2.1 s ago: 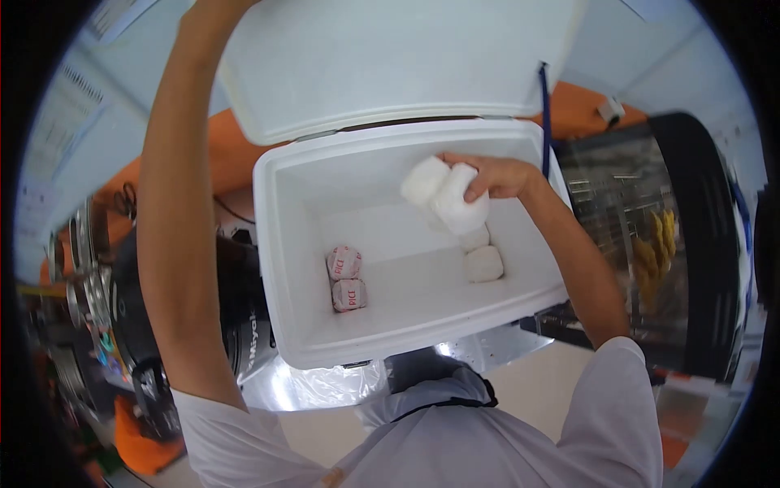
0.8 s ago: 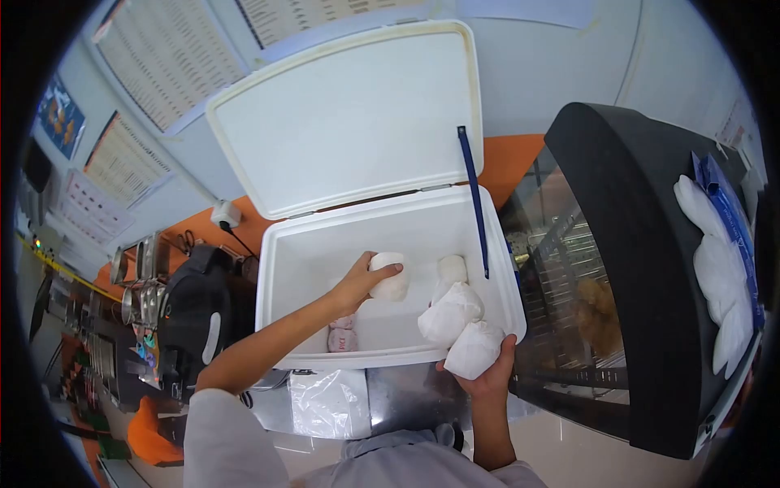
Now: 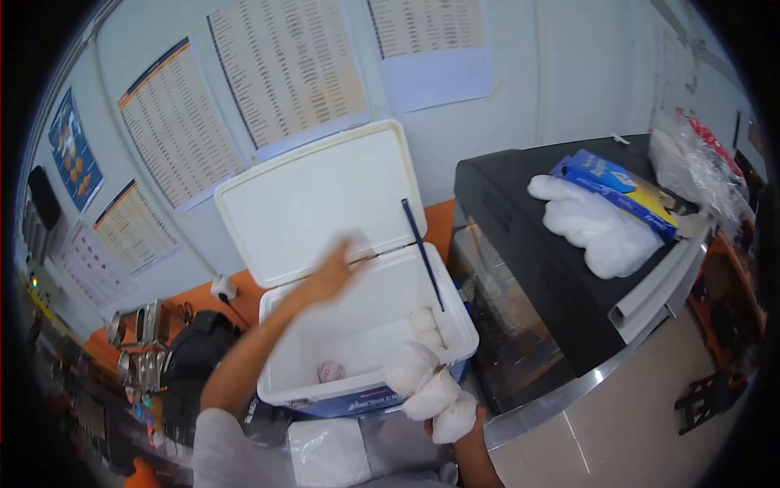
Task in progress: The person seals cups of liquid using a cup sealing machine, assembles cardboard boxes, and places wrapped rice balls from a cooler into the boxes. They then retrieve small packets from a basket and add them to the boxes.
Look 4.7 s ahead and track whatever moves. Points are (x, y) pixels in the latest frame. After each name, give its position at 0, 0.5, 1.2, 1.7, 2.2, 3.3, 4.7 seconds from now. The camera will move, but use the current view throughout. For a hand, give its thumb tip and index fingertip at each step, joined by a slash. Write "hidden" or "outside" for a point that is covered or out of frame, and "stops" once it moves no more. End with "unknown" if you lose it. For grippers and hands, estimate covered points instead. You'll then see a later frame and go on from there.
white wrapped rice ball: (455, 418) outside outside hidden hidden (725, 237) (696, 230)
white wrapped rice ball: (430, 396) (437, 482) outside hidden (708, 429) (719, 232) (690, 239)
white wrapped rice ball: (408, 367) (432, 450) outside outside (717, 409) (683, 244) (690, 240)
blue and white cooler lid: (322, 204) (325, 203) (379, 347) (388, 363) hidden hidden hidden
left hand: (363, 252)/(356, 236) (288, 171)/(279, 145) (334, 384)/(339, 345) (454, 444)/(452, 436) (724, 399)/(717, 401) (686, 245)/(679, 243) (694, 238)/(689, 232)
right hand: (480, 403)/(431, 386) outside outside unknown

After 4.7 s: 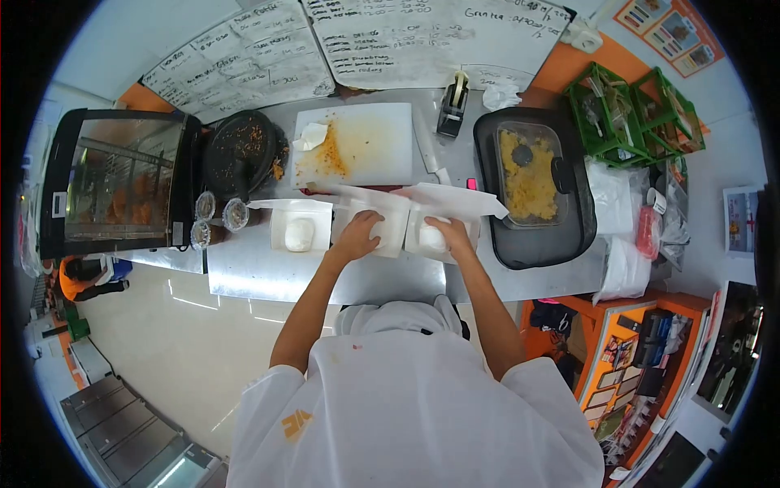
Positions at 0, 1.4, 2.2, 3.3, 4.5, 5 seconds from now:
white cardboard meal box: (372, 224) (355, 224) (367, 233) stops
left hand: (379, 240)/(383, 218) (297, 258)/(300, 228) (301, 260)/(301, 231) (165, 301)/(165, 297) (111, 268)/(101, 256) (112, 273)/(103, 261)
right hand: (427, 219)/(435, 220) (362, 263)/(355, 223) (430, 283)/(424, 234) (298, 294)/(302, 282) (220, 317)/(218, 308) (221, 319)/(219, 306)

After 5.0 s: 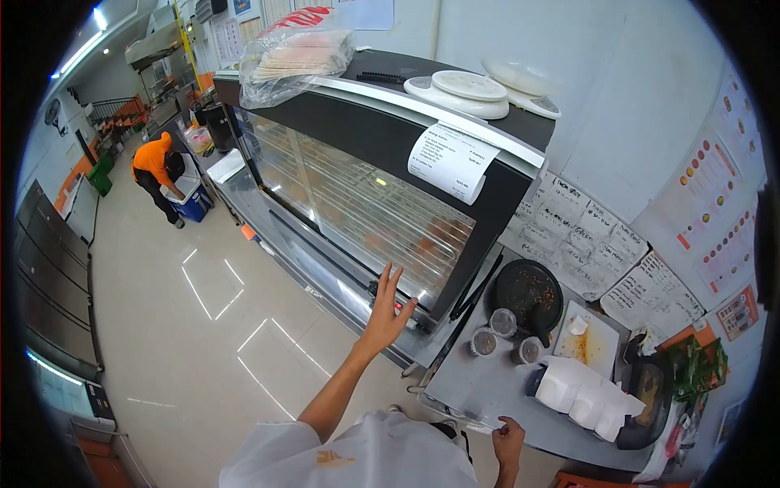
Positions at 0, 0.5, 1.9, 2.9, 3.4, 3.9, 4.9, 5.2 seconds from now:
small clear sauce packet: hidden hidden hidden (692, 371) (711, 382) (683, 433) (614, 419) (616, 426)
left hand: (416, 301)/(401, 268) (419, 328)/(416, 315) (570, 465)/(577, 458) (580, 460)/(584, 458) (614, 475)/(614, 470) (685, 433)/(685, 432) outside outside
right hand: (498, 432)/(501, 420) (504, 440)/(507, 428) (697, 416)/(698, 414) (691, 374)/(693, 371) (711, 387)/(712, 381) (681, 440)/(681, 431) (618, 422)/(619, 419) (618, 429)/(620, 423)

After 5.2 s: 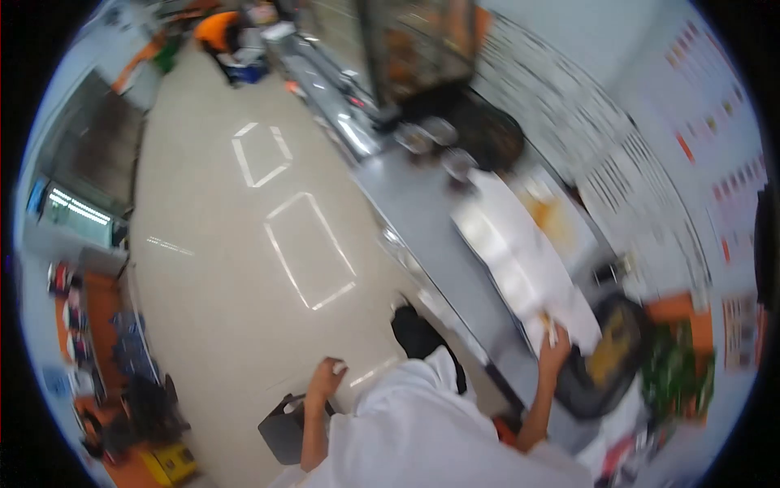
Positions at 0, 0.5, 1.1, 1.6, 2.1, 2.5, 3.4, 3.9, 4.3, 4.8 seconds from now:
left hand: (347, 369)/(344, 364) (289, 304)/(295, 304) (210, 153)/(214, 157) (210, 173)/(213, 177) (196, 128)/(198, 131) (192, 75)/(195, 76) (195, 46)/(195, 47) (198, 11)/(197, 12) (215, 52)/(214, 54) (226, 32)/(227, 35)
right hand: (546, 328)/(553, 321) (297, 142)/(297, 139) (329, 213)/(335, 216) (268, 116)/(273, 119) (241, 83)/(243, 80) (241, 81)/(244, 82) (240, 50)/(241, 51) (236, 33)/(236, 34) outside outside

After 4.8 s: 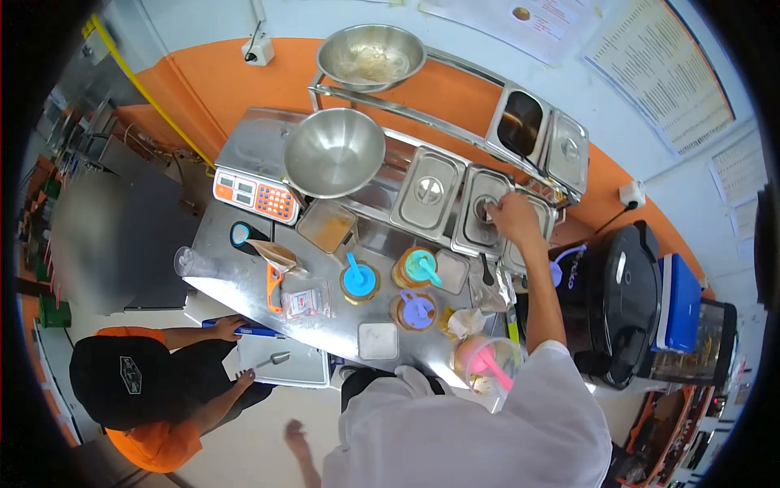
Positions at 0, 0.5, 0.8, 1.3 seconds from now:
steel food pan lid: (484, 210) (478, 208) (428, 193) (412, 202)
left hand: (298, 424)/(298, 419) (335, 407)/(337, 401) (317, 416)/(318, 411) (316, 412)/(320, 408)
right hand: (491, 206)/(503, 208) (474, 208)/(486, 212) (428, 187)/(441, 188) (436, 224)/(447, 225)

